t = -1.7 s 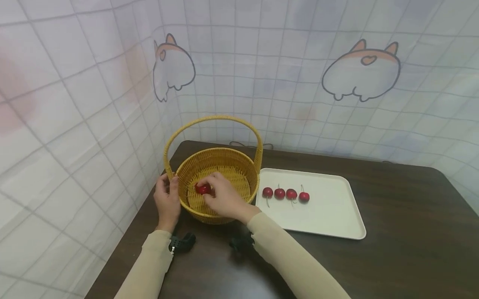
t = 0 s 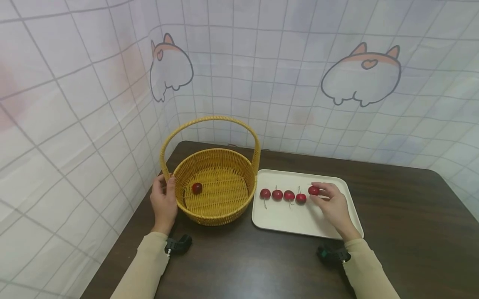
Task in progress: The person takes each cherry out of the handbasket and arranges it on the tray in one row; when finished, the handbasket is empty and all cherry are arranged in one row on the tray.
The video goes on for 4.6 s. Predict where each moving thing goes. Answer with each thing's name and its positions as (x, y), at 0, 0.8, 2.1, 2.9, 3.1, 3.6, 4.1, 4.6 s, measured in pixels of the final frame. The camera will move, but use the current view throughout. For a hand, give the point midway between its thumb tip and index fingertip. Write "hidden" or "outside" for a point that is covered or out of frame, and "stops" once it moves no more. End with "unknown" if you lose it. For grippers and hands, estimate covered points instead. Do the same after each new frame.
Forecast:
red cherry: (314, 191) (315, 200) stops
right hand: (307, 188) (309, 197) (309, 197) (285, 183) (252, 182) (204, 182) (195, 185) (196, 190)

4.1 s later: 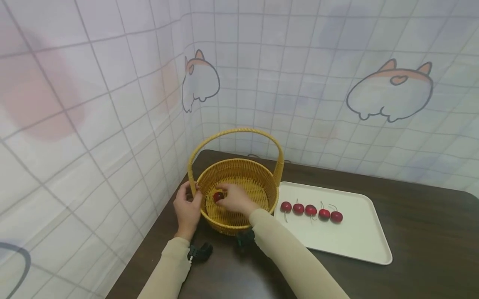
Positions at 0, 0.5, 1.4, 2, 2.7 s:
red cherry: (219, 197) (221, 198) (237, 194) (290, 196) (348, 207)
right hand: (216, 193) (217, 198) (231, 193) (281, 194) (338, 204)

